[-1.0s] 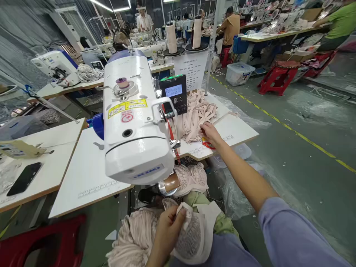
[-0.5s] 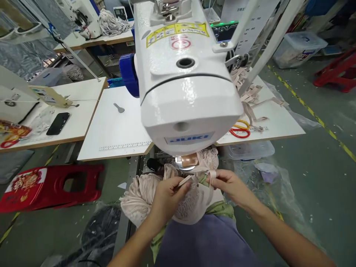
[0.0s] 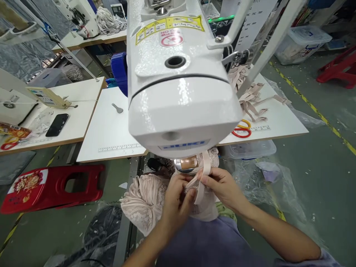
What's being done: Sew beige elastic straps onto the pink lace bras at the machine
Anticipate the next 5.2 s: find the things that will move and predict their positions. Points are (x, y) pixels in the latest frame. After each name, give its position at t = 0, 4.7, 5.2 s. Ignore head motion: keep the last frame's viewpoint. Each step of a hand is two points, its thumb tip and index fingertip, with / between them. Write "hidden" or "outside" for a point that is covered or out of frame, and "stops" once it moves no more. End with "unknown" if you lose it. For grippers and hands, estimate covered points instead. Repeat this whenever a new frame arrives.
pink lace bra: (204, 206) (206, 180) (211, 186)
left hand: (194, 190)/(194, 195) (197, 176)/(193, 159) (195, 175)/(193, 158)

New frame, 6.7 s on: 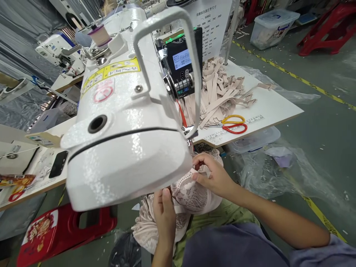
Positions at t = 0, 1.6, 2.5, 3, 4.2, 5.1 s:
pink lace bra: (192, 192) (178, 209) (206, 215) (186, 196) (173, 199) (180, 201)
left hand: (165, 188)/(170, 183) (53, 205)/(47, 217) (193, 206)/(192, 221) (194, 210)/(207, 199) (183, 199)/(186, 200) (191, 209)/(194, 212)
right hand: (191, 174)/(193, 166) (222, 188)/(222, 191) (191, 206)/(192, 209) (193, 186)/(192, 185) (188, 200)/(185, 200) (198, 204)/(198, 209)

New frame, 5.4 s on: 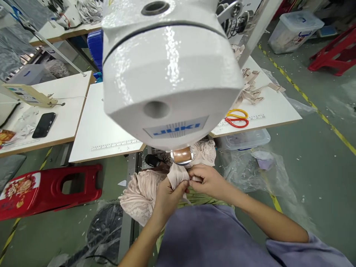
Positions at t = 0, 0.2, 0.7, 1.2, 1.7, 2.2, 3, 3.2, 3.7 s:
pink lace bra: (177, 176) (177, 175) (179, 173) (183, 173) (184, 174) (182, 183) (164, 162) (162, 160) (168, 161)
beige elastic strap: (195, 179) (197, 179) (195, 175) (201, 174) (201, 172) (200, 166) hidden hidden hidden
left hand: (188, 183)/(187, 186) (186, 181)/(185, 185) (188, 179)/(187, 180) (193, 177)/(188, 184) (195, 172)/(187, 175) (157, 200)/(161, 166) (176, 172)/(183, 157) (179, 172)/(185, 156) (182, 169)/(185, 154)
right hand: (192, 182)/(193, 186) (192, 181)/(194, 185) (199, 176)/(198, 174) (196, 177)/(194, 178) (194, 174)/(194, 178) (195, 177)/(189, 177) (188, 153)/(187, 155) (190, 151)/(185, 153) (191, 149)/(187, 151)

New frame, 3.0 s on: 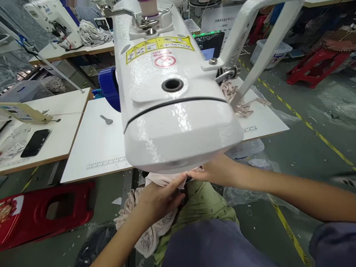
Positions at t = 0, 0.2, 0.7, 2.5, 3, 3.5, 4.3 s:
pink lace bra: (165, 180) (163, 178) (169, 180) hidden (192, 174) (184, 179) (217, 207)
left hand: (178, 190)/(184, 174) (181, 190)/(186, 173) (184, 187)/(187, 171) (185, 186)/(181, 164) (188, 183)/(183, 163) (187, 185)/(172, 165) (203, 215)/(212, 200)

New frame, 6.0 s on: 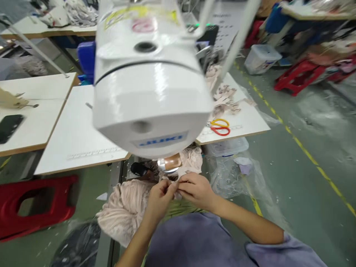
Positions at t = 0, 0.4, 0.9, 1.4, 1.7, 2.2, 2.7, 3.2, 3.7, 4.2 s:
pink lace bra: (174, 185) (174, 183) (162, 177) (162, 180) (157, 181) (156, 179) (158, 179) (175, 188) (181, 200) (174, 202)
red and yellow scissors: (217, 127) (210, 151) (198, 196) (190, 195) (192, 198) (179, 195) (213, 165) hidden hidden hidden
left hand: (177, 182)/(172, 195) (168, 181)/(167, 191) (159, 179)/(163, 188) (159, 188)/(161, 195) (154, 184)/(157, 193) (155, 182)/(159, 193) (151, 182)/(154, 193) (171, 190)/(170, 201) (156, 230)/(173, 183) (189, 250)/(175, 200)

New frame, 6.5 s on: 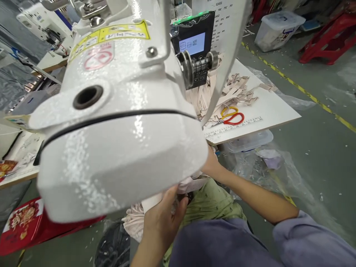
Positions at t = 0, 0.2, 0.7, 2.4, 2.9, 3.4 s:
pink lace bra: (181, 188) (176, 189) (178, 184) (216, 163) (186, 173) (186, 173)
pink lace bra: hidden hidden hidden hidden (152, 221) (195, 241)
left hand: (178, 198)/(176, 179) (177, 197)/(175, 177) (186, 194)/(182, 175) (176, 177)/(181, 167) (140, 243)/(139, 258) (188, 206)/(190, 208)
right hand: (184, 148)/(181, 146) (189, 148)/(187, 147) (191, 149)/(189, 151) unknown

